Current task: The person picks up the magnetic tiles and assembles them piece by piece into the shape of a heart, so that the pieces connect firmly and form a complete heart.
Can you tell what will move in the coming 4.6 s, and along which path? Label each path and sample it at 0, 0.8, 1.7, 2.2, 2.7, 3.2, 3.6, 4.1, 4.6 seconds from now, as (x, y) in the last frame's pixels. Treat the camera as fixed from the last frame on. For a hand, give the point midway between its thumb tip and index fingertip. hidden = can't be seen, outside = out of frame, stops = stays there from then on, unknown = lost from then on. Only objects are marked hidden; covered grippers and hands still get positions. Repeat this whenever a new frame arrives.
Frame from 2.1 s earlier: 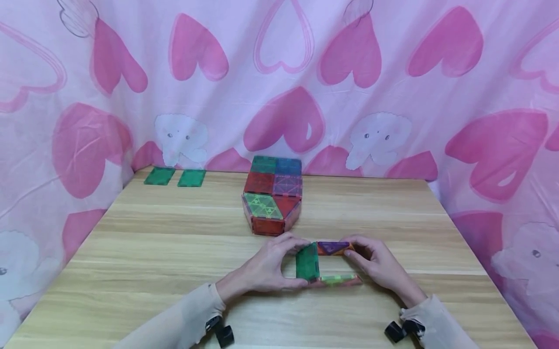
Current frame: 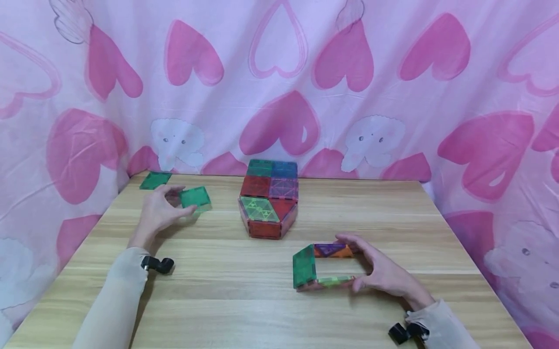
green square magnetic tile: (196, 199) (301, 232) (333, 260) stops
green square magnetic tile: (155, 180) (155, 180) (155, 180) (155, 180) (155, 180) (161, 183) (166, 192) (175, 172) (278, 196)
left hand: (189, 196) (296, 231) (312, 223) (185, 155) (156, 183) (160, 193) (160, 200) (163, 171) (262, 195)

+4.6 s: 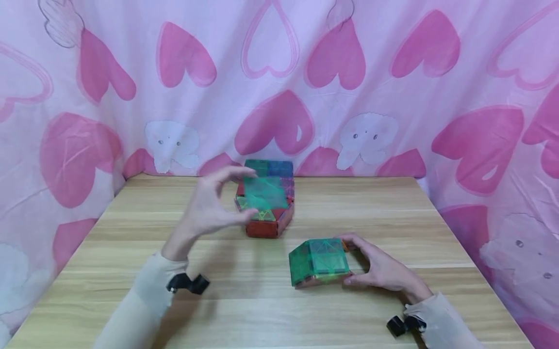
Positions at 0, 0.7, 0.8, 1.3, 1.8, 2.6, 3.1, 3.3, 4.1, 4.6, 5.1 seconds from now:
green square magnetic tile: (328, 256) (328, 256) (328, 256) (327, 256) (328, 255) (337, 271) (349, 253) (351, 232) (334, 195) hidden hidden
green square magnetic tile: (266, 194) (349, 251) (345, 251) (348, 254) (349, 255) (356, 247) (364, 226) hidden hidden hidden hidden
small trapezoid magnetic tile assembly: (321, 263) (321, 263) (321, 263) (326, 261) (323, 260) (329, 255) (336, 238) (336, 223) (320, 194) (315, 190) (313, 188)
large multicolored magnetic tile assembly: (266, 198) (266, 198) (266, 198) (266, 198) (266, 198) (266, 198) (266, 198) (266, 198) (269, 201) (277, 208) (280, 213)
left hand: (257, 195) (354, 247) (354, 249) (322, 256) (308, 265) (319, 258) (252, 182) (236, 180) (245, 192) (245, 198) (246, 200)
right hand: (341, 262) (343, 255) (344, 255) (345, 263) (344, 262) (345, 253) (358, 233) (364, 223) (333, 199) (329, 202) (334, 215)

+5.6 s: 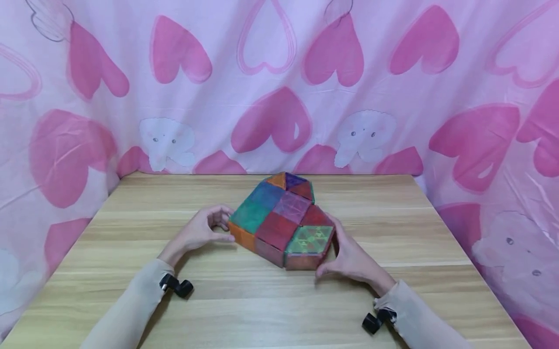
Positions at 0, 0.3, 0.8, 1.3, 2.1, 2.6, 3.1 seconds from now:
small trapezoid magnetic tile assembly: (292, 185) (284, 188) (270, 189) (244, 192) stops
large multicolored magnetic tile assembly: (279, 226) (291, 231) (301, 223) (281, 221) stops
left hand: (235, 230) (240, 254) (244, 222) (232, 215) stops
right hand: (320, 243) (336, 232) (349, 218) (318, 210) stops

